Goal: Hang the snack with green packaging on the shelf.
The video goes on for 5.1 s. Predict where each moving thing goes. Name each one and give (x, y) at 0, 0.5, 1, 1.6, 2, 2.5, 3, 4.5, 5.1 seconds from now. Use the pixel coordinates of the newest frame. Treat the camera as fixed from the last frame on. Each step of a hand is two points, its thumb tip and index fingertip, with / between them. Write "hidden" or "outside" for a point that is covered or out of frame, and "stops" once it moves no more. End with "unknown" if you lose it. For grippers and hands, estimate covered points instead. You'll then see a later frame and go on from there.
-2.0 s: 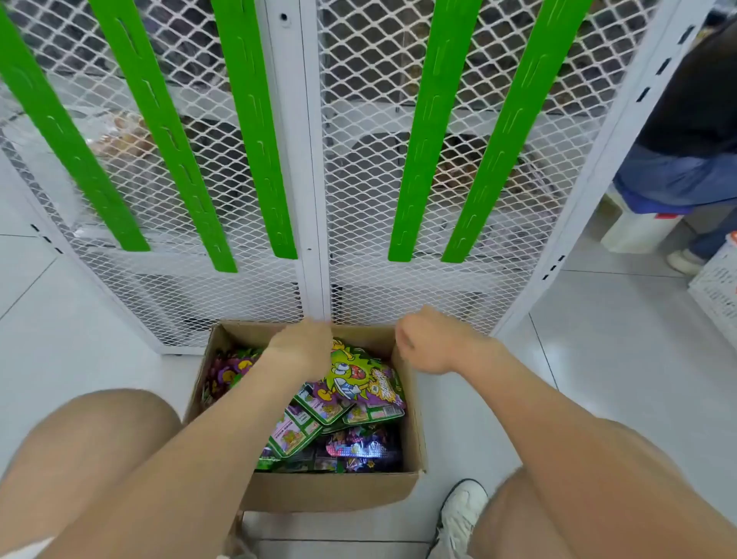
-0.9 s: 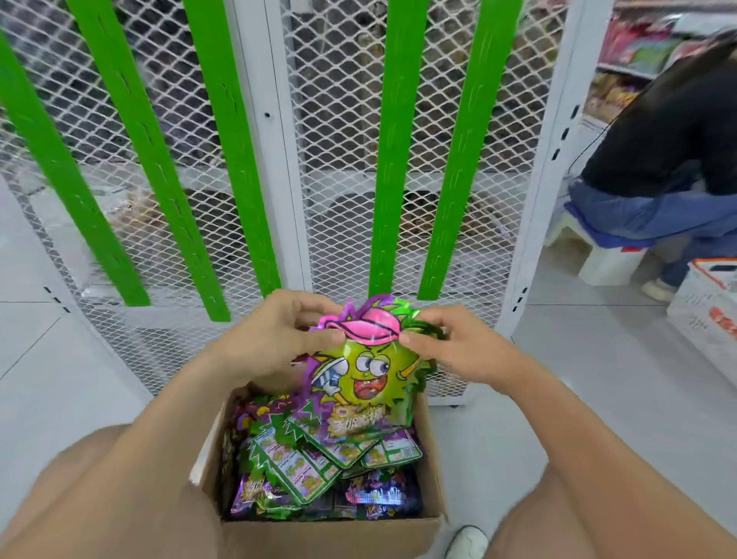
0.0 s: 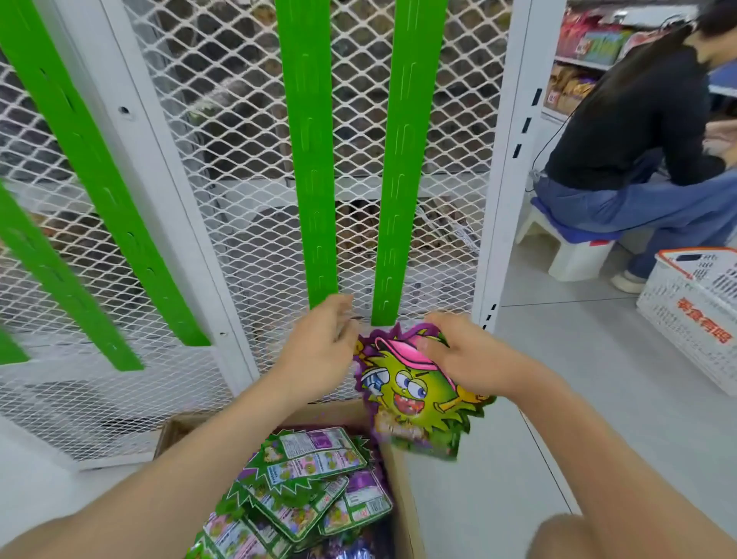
green cartoon snack packet: (412, 390) (412, 342) (419, 389) (413, 484) (396, 479) (386, 495) (379, 487) (323, 425) (323, 425)
green cartoon snack packet: hidden hidden hidden hidden hidden hidden hidden (316, 447) (350, 399)
green plastic hanging strip: (405, 161) (405, 161) (400, 189) (410, 224) (397, 232) (393, 234) (398, 240) (368, 188) (368, 188)
left hand: (354, 322)/(353, 297) (374, 315)/(378, 298) (394, 315)/(386, 328) (394, 348)/(387, 378) (380, 381)/(389, 387) (379, 361)/(388, 389) (379, 360)/(380, 381) (278, 385)/(278, 384) (319, 352)/(328, 338)
right hand: (414, 338)/(418, 349) (414, 307)/(405, 308) (418, 337)/(413, 334) (418, 378)/(407, 392) (402, 363)/(404, 374) (388, 371)/(410, 367) (385, 393)/(405, 357) (361, 420)/(369, 428) (361, 353)/(376, 367)

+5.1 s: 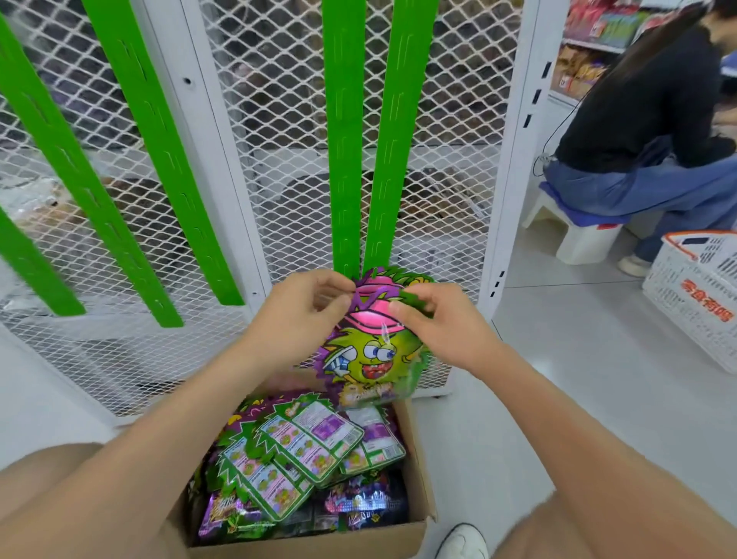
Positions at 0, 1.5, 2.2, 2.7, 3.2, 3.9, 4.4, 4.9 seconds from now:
green cartoon snack packet: (371, 348) (410, 327) (403, 336) (393, 337) (388, 289) stops
green cartoon snack packet: (313, 438) (313, 438) (313, 438) (313, 438) (331, 437) (318, 389) (355, 346) (360, 376)
green plastic hanging strip: (398, 138) (419, 150) (412, 154) (414, 157) (422, 166) stops
left hand: (347, 300)/(354, 289) (392, 275)/(400, 293) (393, 276)/(402, 293) (380, 288)/(387, 290) (332, 431)/(320, 396) (283, 365)/(297, 360) (287, 351)/(272, 324) (343, 331)/(347, 318)
right hand: (384, 301)/(396, 317) (414, 292)/(408, 294) (403, 289)/(407, 287) (402, 296)/(418, 294) (374, 396)/(364, 394) (398, 373)/(366, 356) (404, 317)/(401, 313) (397, 317)/(392, 315)

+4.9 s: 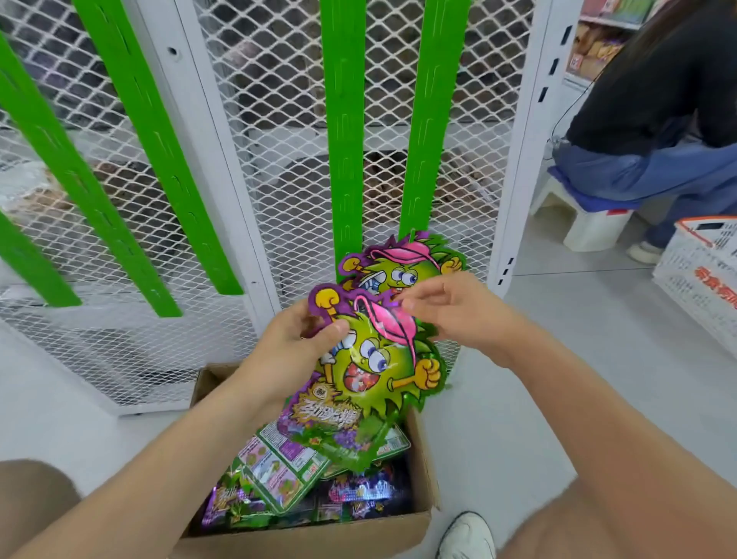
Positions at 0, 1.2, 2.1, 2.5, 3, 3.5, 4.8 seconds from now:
green cartoon snack packet: (363, 371) (427, 306) (421, 332) (411, 322) (425, 313) (415, 317) (426, 321)
green plastic hanging strip: (432, 118) (431, 163) (413, 163) (408, 154) (415, 146) (407, 143) (419, 148)
left hand: (345, 322)/(349, 310) (404, 226)/(399, 213) (390, 243)/(370, 273) (389, 247)/(392, 270) (399, 240)/(407, 262) (389, 241)/(397, 268) (395, 242)/(369, 276)
right hand: (401, 308)/(396, 306) (422, 248)/(421, 254) (399, 270)/(425, 268) (415, 268)/(414, 264) (413, 251)/(425, 255) (409, 255)/(415, 240) (415, 266)/(424, 254)

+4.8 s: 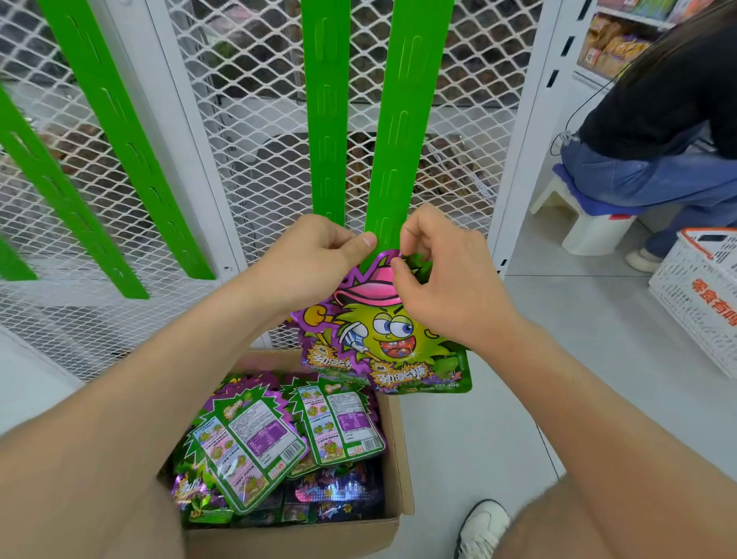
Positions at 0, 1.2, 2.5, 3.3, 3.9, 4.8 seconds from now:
green cartoon snack packet: (391, 332) (386, 351) (415, 366) (427, 298) (420, 298) (373, 268)
green plastic hanging strip: (405, 129) (428, 131) (439, 138) (437, 90) (436, 86) (428, 61)
left hand: (376, 235)/(342, 270) (391, 298)/(397, 281) (411, 264)/(407, 287) (410, 199)/(378, 247) (407, 212)/(412, 236) (340, 258)/(350, 199)
right hand: (396, 262)/(405, 251) (408, 290)/(386, 310) (404, 319)/(405, 320) (415, 236)/(414, 234) (407, 239)/(412, 229) (420, 263)/(410, 255)

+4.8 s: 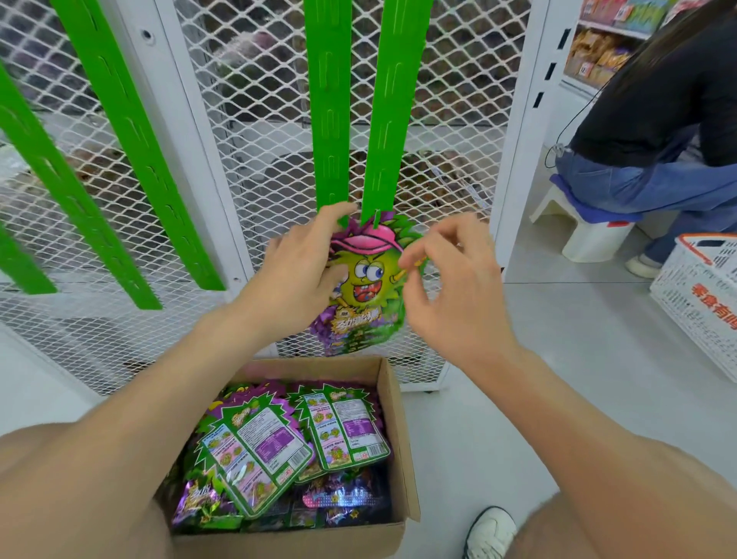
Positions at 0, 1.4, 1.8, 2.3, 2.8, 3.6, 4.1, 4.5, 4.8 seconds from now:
green cartoon snack packet: hidden (322, 370) (351, 378) (386, 343) (405, 328) (416, 256) (422, 244) (419, 256) (414, 266)
green plastic hanging strip: (391, 113) (391, 113) (391, 113) (391, 113) (391, 113) (437, 75) (462, 51) (453, 50) (447, 68)
left hand: (342, 269)/(351, 213) (290, 358)/(282, 358) (341, 360)/(336, 320) (388, 289)/(393, 250) (396, 274)/(384, 241) (395, 174)/(393, 145) (424, 148)/(402, 193) (415, 159)/(421, 198) (411, 184)/(414, 207)
right hand: (418, 272)/(408, 265) (372, 413)/(368, 401) (380, 329)/(375, 275) (403, 280)/(393, 249) (409, 274)/(400, 236) (430, 215)/(426, 209) (441, 182)/(437, 178) (435, 191)/(436, 185) (424, 213)/(433, 208)

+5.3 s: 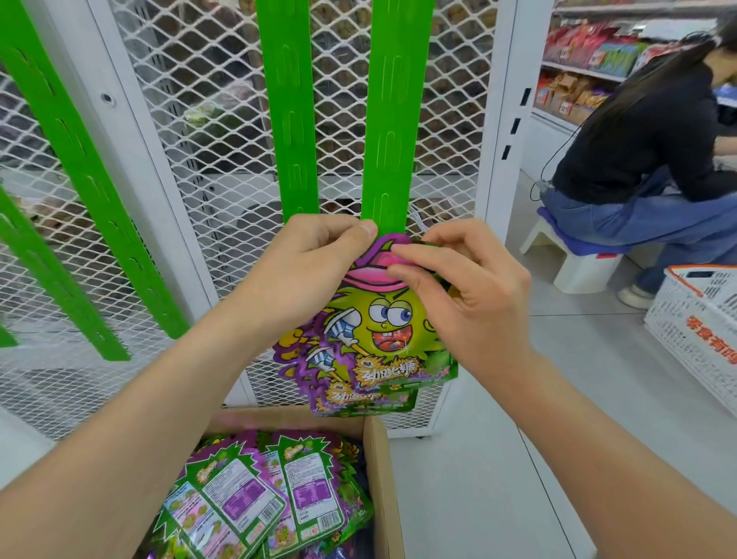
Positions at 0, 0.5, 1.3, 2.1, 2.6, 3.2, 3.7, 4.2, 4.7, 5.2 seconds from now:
green cartoon snack packet: (386, 323) (382, 326) (357, 342) (367, 305) (367, 305) (367, 305) (367, 305) hidden hidden hidden
green cartoon snack packet: (225, 503) (225, 503) (225, 503) (229, 495) (253, 429) (243, 440) (299, 390) (352, 333) (386, 281) (393, 257)
green plastic hanging strip: (394, 129) (387, 127) (372, 166) (390, 106) (390, 106) (390, 106) (390, 106) (390, 106) (390, 106) (416, 63)
left hand: (380, 218)/(380, 261) (382, 213)/(383, 253) (364, 233)/(344, 270) outside/(243, 481) (226, 421)/(245, 415) (198, 472)/(170, 422) (303, 323)/(299, 327) (324, 255)/(336, 261) (356, 188)/(365, 198) (383, 146)/(371, 205)
right hand: (405, 260)/(408, 242) (390, 259)/(399, 223) (383, 278)/(383, 245) (339, 496)/(339, 503) (306, 411)/(316, 412) (320, 403)/(330, 409) (300, 310)/(312, 319) (359, 261)/(352, 232) (401, 221)/(400, 216) (412, 192)/(414, 190)

